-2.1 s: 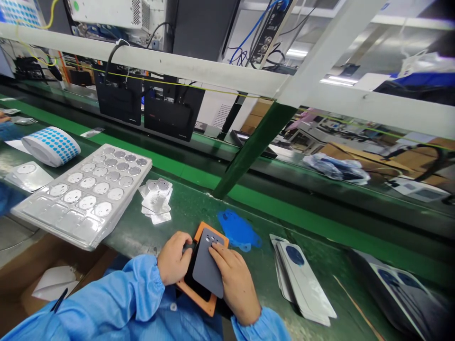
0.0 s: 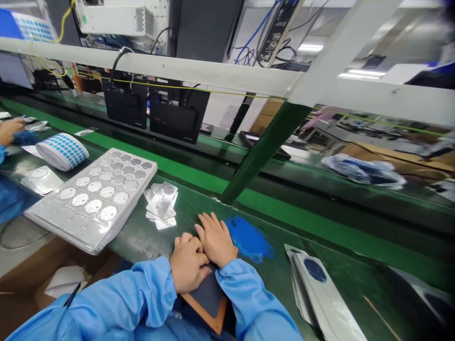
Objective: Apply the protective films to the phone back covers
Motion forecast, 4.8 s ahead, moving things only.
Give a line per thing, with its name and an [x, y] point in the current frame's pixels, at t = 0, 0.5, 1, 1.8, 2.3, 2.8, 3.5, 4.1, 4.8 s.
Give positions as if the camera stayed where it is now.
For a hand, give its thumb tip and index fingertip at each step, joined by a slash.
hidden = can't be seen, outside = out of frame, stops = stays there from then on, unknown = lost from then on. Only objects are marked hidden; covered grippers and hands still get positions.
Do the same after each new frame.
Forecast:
grey phone back cover: [210, 282] [212, 278] [213, 272] [162, 198] [39, 183] stops
round white protective film: [108, 213] [108, 213] [108, 213] [108, 213] [108, 213] [108, 213] [117, 213] [213, 246] [217, 249]
left hand: [213, 270]/[208, 266] [204, 281]/[205, 272] [214, 293]/[211, 273] [161, 202]/[155, 192] [79, 197]/[81, 197] [108, 217]/[109, 207] [121, 217]/[121, 214] [198, 252]/[199, 245] [207, 258]/[215, 251]
right hand: [198, 224]/[198, 214] [214, 233]/[217, 224] [214, 290]/[215, 268] [195, 259]/[201, 240] unknown

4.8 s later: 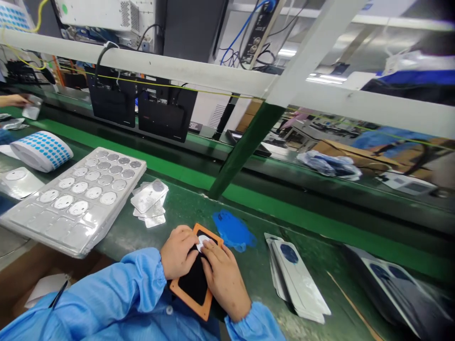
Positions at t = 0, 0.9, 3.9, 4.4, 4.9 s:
grey phone back cover: [300, 276] [309, 264] [193, 283] [194, 283] [229, 292]
blue peel-off film: [289, 253] [309, 239] hidden [234, 233] [231, 230]
left hand: [195, 252]/[202, 245] [202, 251]/[202, 246] [192, 277]/[202, 255] [189, 271]/[200, 247] [208, 278]/[213, 255]
right hand: [202, 259]/[196, 247] [309, 263]/[307, 256] unknown

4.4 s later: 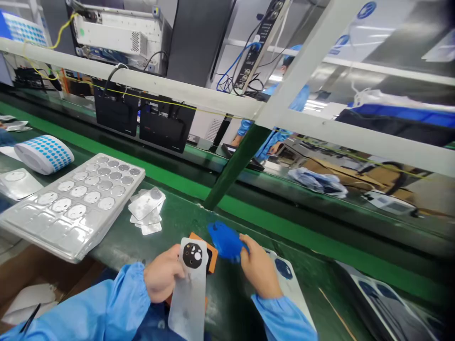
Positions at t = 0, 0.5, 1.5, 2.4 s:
grey phone back cover: [189, 289] [224, 299] [196, 275] [191, 283]
left hand: [184, 279]/[196, 255] [203, 287]/[208, 264] [175, 261]/[182, 255] [193, 271]/[197, 268]
right hand: [237, 251]/[231, 241] [220, 287]/[217, 266] [212, 283]/[198, 265] [191, 230]/[187, 225]

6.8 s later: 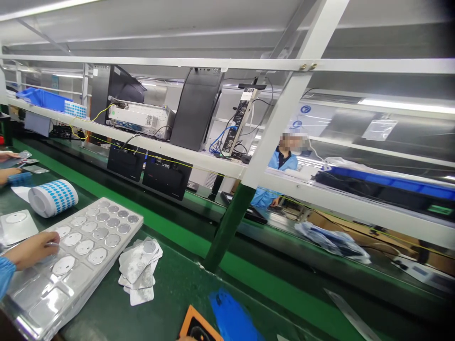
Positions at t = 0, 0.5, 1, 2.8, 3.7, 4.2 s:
round white protective film: [51, 247] [130, 314] outside [207, 335] hidden hidden
left hand: [59, 241]/[53, 240] [133, 299]/[133, 297] outside/[192, 332] outside outside outside

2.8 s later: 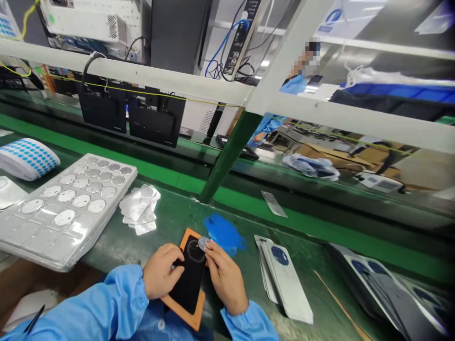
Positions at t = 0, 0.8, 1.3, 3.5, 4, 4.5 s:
grey phone back cover: [288, 280] [288, 280] [288, 280] [171, 270] [151, 295] [158, 294]
blue peel-off film: [279, 256] [279, 256] [279, 256] [188, 248] [182, 248] [186, 252]
left hand: [180, 265]/[185, 260] [189, 267]/[187, 263] [184, 268]/[186, 264] [182, 273]/[188, 259] [174, 273]/[184, 261] [175, 273]/[188, 262]

